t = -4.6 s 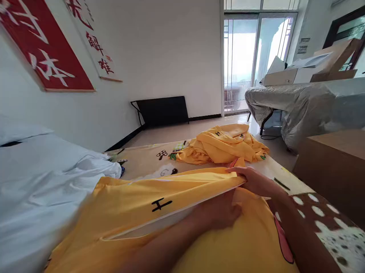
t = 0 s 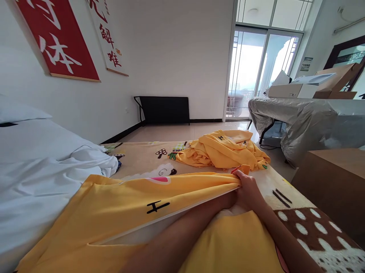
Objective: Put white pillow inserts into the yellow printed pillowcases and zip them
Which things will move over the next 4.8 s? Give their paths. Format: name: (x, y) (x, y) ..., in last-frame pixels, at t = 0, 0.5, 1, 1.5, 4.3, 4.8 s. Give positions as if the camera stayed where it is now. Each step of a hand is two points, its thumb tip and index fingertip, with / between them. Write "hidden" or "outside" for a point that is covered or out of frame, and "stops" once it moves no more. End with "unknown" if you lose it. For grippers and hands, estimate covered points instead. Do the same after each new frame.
white pillow insert: hidden (150, 232) (155, 229) (159, 228) hidden hidden
right hand: (239, 187)/(230, 178) (243, 184)/(235, 176) (242, 182)/(235, 177) (242, 181)/(235, 175) (236, 182)/(234, 180) (242, 182)/(236, 182)

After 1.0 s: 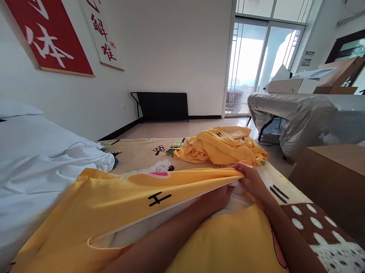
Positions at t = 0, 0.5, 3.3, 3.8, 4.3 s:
white pillow insert: (149, 226) (153, 225) hidden hidden (159, 222)
left hand: (234, 186)/(238, 176) (238, 179)/(239, 171) unknown

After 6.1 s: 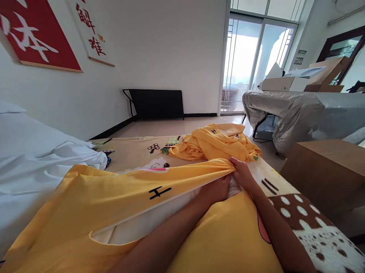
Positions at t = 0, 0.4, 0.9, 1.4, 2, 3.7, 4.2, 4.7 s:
yellow rabbit-print pillowcase: (160, 198) (161, 197) (160, 199) (159, 199) (160, 198) (157, 202) (153, 205) (152, 205)
white pillow insert: (154, 218) (153, 218) (151, 219) (152, 219) (153, 218) hidden (147, 227) (146, 226)

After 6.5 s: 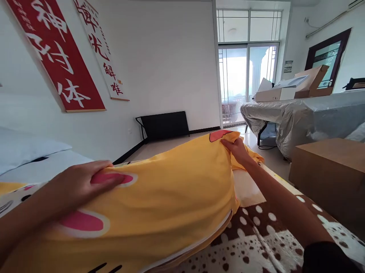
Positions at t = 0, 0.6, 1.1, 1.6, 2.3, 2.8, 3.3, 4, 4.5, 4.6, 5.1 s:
yellow rabbit-print pillowcase: (137, 212) (148, 190) (142, 184) (149, 189) (153, 203) (149, 217) (114, 210) (122, 202) (127, 209) (130, 207) (143, 218)
right hand: (220, 140)/(221, 139) (234, 158)/(230, 155) (230, 171)/(227, 176) (246, 149)/(233, 152) (232, 148)/(228, 148) (224, 150)/(221, 154) (219, 127)/(218, 135) (212, 131)/(213, 137) (212, 136)/(210, 142) (215, 136)/(213, 142) (220, 139)/(220, 142)

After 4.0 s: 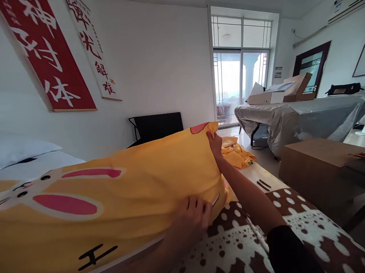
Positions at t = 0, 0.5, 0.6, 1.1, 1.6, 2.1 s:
yellow rabbit-print pillowcase: (125, 197) (131, 204) (135, 201) (148, 209) (150, 210) (140, 213)
left hand: (197, 212)/(200, 207) (189, 241)/(191, 239) (207, 224)/(199, 227) (169, 163)/(162, 176) (167, 153)/(162, 158) (235, 156)/(225, 156)
right hand: (208, 131)/(209, 137) (208, 136)/(207, 142) (211, 136)/(210, 142) (216, 139)/(216, 142) (224, 156)/(218, 157) (226, 164)/(226, 167)

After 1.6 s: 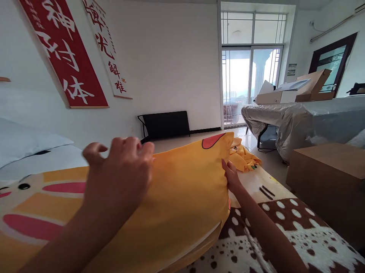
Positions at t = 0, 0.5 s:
yellow rabbit-print pillowcase: (140, 212) (125, 217)
left hand: (156, 155)/(152, 160) (234, 161)/(223, 160)
right hand: (223, 159)/(217, 160) (225, 169)/(225, 171)

